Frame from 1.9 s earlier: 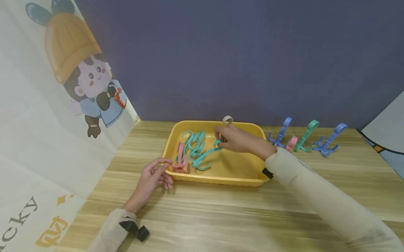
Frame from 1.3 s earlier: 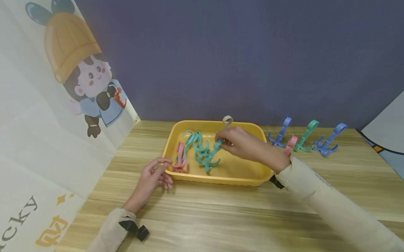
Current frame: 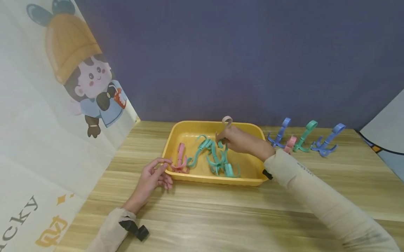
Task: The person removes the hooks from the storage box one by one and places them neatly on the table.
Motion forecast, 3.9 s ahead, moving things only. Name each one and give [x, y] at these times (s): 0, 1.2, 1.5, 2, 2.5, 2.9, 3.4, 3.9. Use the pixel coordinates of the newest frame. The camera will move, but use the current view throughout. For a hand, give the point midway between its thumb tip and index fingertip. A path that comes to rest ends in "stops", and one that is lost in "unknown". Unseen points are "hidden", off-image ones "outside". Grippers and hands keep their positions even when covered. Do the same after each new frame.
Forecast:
green plastic hook: [226, 160] [250, 163] [251, 163] [254, 161] [254, 161] [257, 157] [261, 153] [272, 148]
right hand: [221, 143] [251, 154] [256, 149] [258, 151] [256, 149] [261, 145] [265, 143] [280, 138]

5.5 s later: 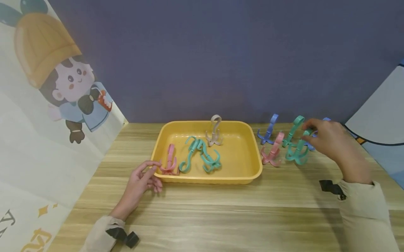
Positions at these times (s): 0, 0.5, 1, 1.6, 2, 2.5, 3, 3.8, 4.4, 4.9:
right hand: [305, 134] [305, 138] [304, 135] [295, 133] [270, 135] [232, 124] [213, 118] [214, 124] [220, 122] [224, 120]

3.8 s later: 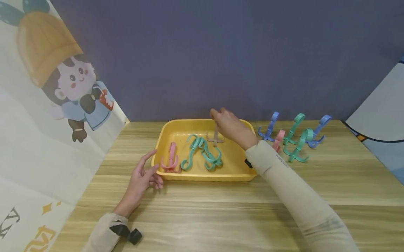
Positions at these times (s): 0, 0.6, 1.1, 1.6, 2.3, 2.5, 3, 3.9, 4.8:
beige plastic hook: [216, 132] [218, 133] [220, 131] [234, 139] [257, 145] [264, 142] [292, 133] [341, 134] [328, 151]
right hand: [215, 122] [221, 120] [226, 118] [241, 128] [264, 134] [272, 131] [307, 119] [355, 116] [338, 136]

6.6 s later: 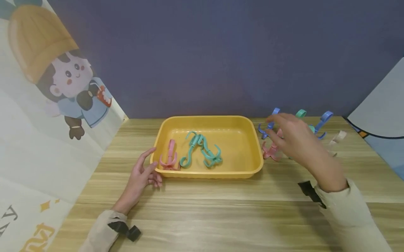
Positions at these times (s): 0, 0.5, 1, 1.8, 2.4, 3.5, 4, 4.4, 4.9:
green plastic hook: [208, 150] [208, 150] [208, 150] [211, 153] [212, 142] [231, 146] [225, 143] [229, 123] [241, 121]
green plastic hook: [191, 149] [191, 149] [191, 149] [191, 149] [205, 158] [212, 163] [217, 160] [222, 156] [222, 156]
right hand: [269, 128] [228, 127] [207, 134] [203, 141] [208, 128] [234, 132] [224, 147] [232, 132] [247, 118]

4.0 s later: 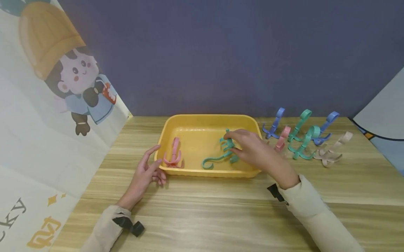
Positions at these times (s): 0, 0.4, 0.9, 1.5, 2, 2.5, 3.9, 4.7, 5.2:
green plastic hook: [230, 142] [234, 122] [248, 121] [264, 133] [289, 141] [292, 159] [286, 164] [287, 160] [287, 160]
right hand: [229, 146] [236, 131] [252, 118] [271, 126] [295, 134] [294, 145] [290, 148] [234, 160] [210, 169]

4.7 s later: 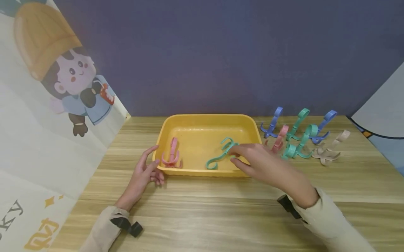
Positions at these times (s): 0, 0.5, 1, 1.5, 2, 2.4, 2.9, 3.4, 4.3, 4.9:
green plastic hook: [223, 154] [223, 154] [227, 153] [223, 156] [220, 157] [220, 157] [222, 157] [222, 156] [232, 153] [260, 157]
right hand: [232, 160] [208, 169] [209, 173] [217, 147] [219, 149] [220, 147] [223, 151] [223, 149] [237, 142] [272, 149]

